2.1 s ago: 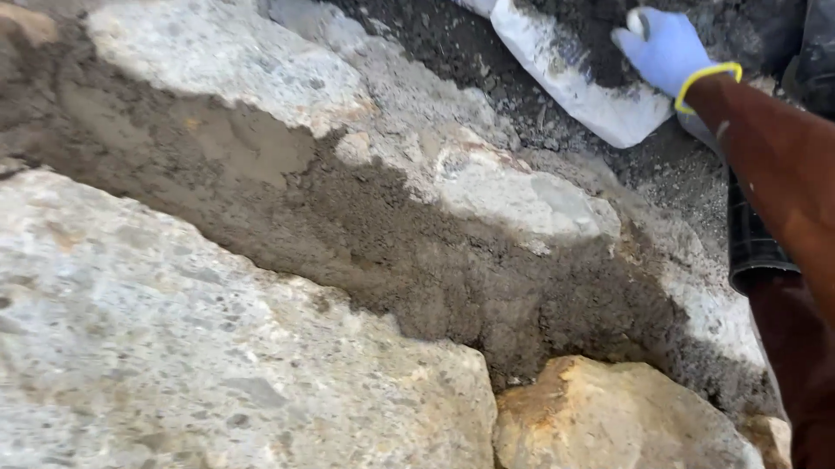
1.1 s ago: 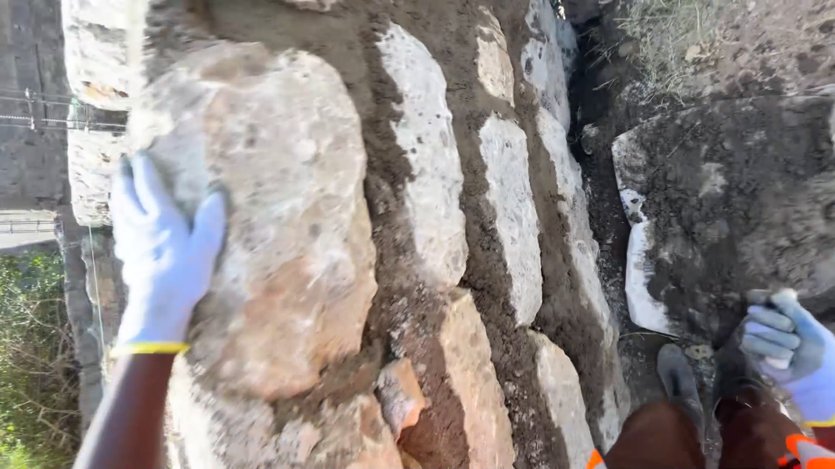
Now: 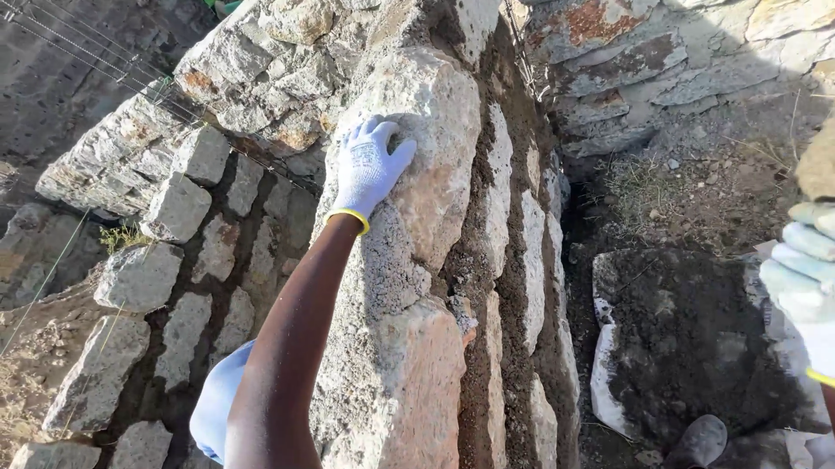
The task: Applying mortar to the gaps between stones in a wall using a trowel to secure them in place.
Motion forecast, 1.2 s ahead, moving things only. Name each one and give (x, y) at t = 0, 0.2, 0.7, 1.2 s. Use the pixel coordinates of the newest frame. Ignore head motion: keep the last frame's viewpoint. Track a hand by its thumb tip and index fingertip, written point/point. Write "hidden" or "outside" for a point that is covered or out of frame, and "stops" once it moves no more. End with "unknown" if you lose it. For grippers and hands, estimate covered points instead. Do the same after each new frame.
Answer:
metal masonry trowel: (819, 172) (761, 186) (486, 221) (584, 211)
right hand: (766, 235)/(771, 256) (696, 194)/(709, 199) (471, 261)/(479, 258) (598, 256)/(594, 260)

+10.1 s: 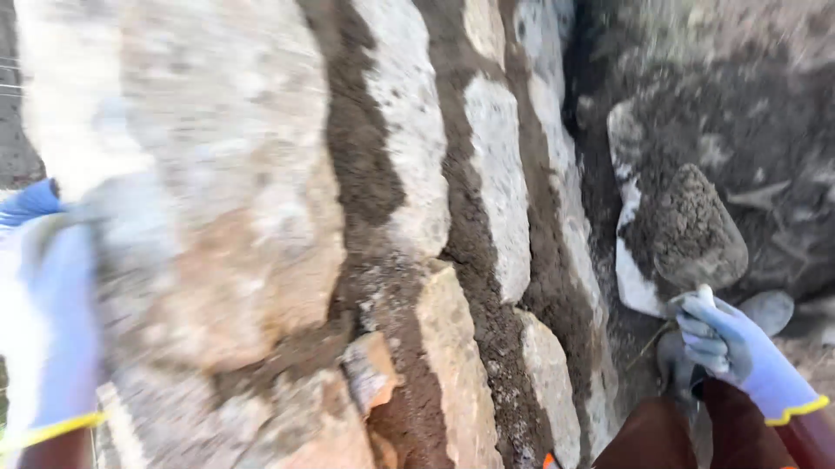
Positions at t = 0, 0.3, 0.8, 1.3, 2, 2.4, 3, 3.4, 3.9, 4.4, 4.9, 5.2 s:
metal masonry trowel: (699, 241) (727, 275) (586, 329) (383, 408) (640, 387) (662, 369) (678, 385) (681, 374) (670, 357) (689, 311) (681, 331) (686, 330)
left hand: (78, 248)/(91, 236) (75, 243)/(88, 245) (98, 194)/(82, 205) (71, 186)/(78, 190) (105, 205)/(88, 199) (176, 236)/(165, 232) (130, 216)/(127, 211) (111, 188)/(76, 177) (102, 207)/(118, 213) (96, 209)/(98, 200) (94, 206)/(96, 199) (109, 198)/(99, 195)
right hand: (694, 298)/(703, 319) (717, 332)/(696, 349) (828, 435)/outside outside (620, 430)/(641, 453) (636, 423)/(644, 448) (649, 437)/(652, 456) (648, 422)/(651, 440) (642, 407)/(649, 426) (675, 361)/(672, 383) (664, 371)/(660, 393) (665, 374)/(673, 394)

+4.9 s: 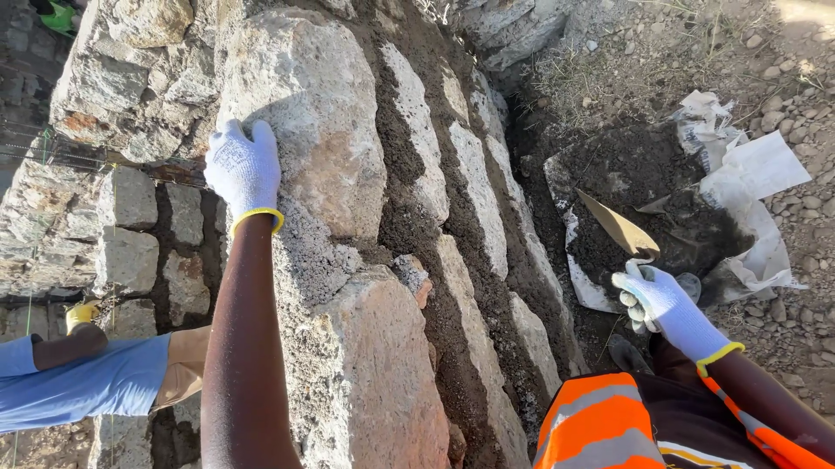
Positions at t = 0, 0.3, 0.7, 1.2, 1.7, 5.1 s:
metal masonry trowel: (625, 233) (628, 234) (622, 232) (733, 179) (744, 204) (608, 236)
left hand: (256, 124)/(241, 132) (264, 121)/(241, 131) (285, 132)/(253, 140) unknown
right hand: (621, 266)/(623, 283) (622, 271)/(631, 283) (621, 266)/(628, 283) (710, 217)/(710, 229) (719, 241)/(715, 252) (627, 261)/(616, 271)

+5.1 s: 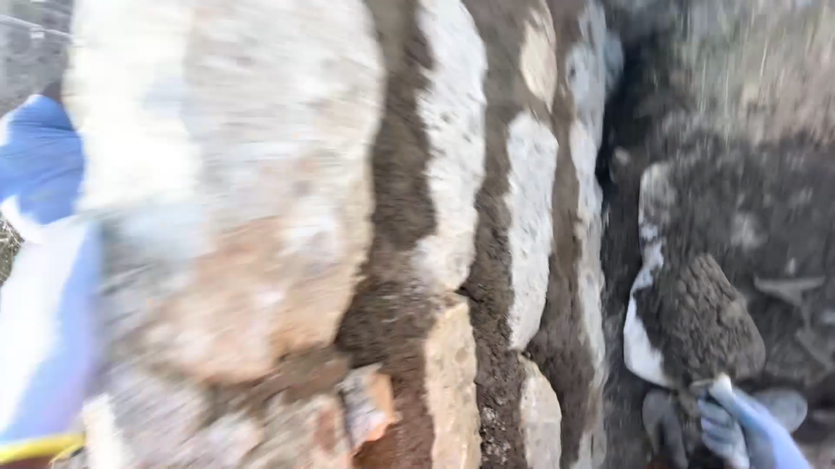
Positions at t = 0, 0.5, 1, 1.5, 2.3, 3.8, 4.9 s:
metal masonry trowel: (706, 326) (809, 397) (595, 365) (440, 341) (418, 464) outside hidden
left hand: (82, 300)/(86, 248) (45, 324)/(84, 301) (72, 282)/(110, 269) (76, 283)/(97, 266) (118, 254)/(117, 251) (60, 289)/(83, 275) (102, 280)/(105, 264)
right hand: (727, 376)/(703, 379) (780, 427)/(779, 459) unknown

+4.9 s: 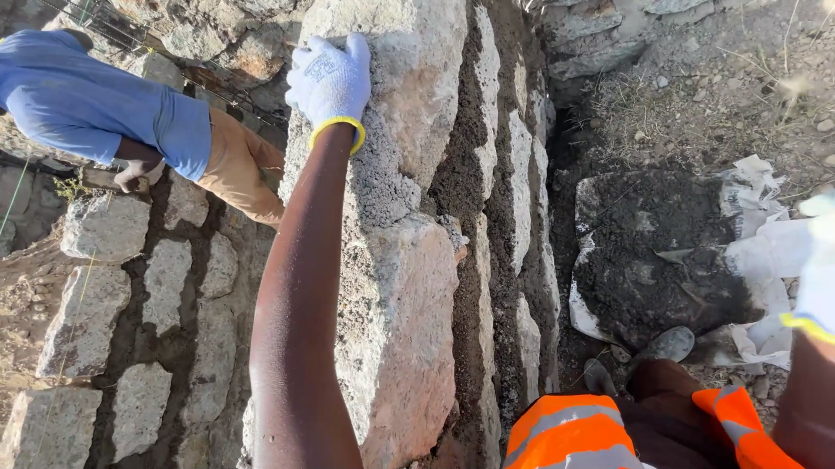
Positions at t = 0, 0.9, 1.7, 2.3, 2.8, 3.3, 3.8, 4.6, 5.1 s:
metal masonry trowel: hidden (584, 202) (605, 199) (603, 204) (603, 207) (600, 213) (599, 214) stops
left hand: (350, 37)/(317, 48) (353, 24)/(321, 44) stops
right hand: outside/(804, 201) (571, 262)/(598, 275) (588, 257)/(620, 277) (588, 265)/(624, 277) (590, 265)/(616, 276) (586, 272)/(624, 279) stops

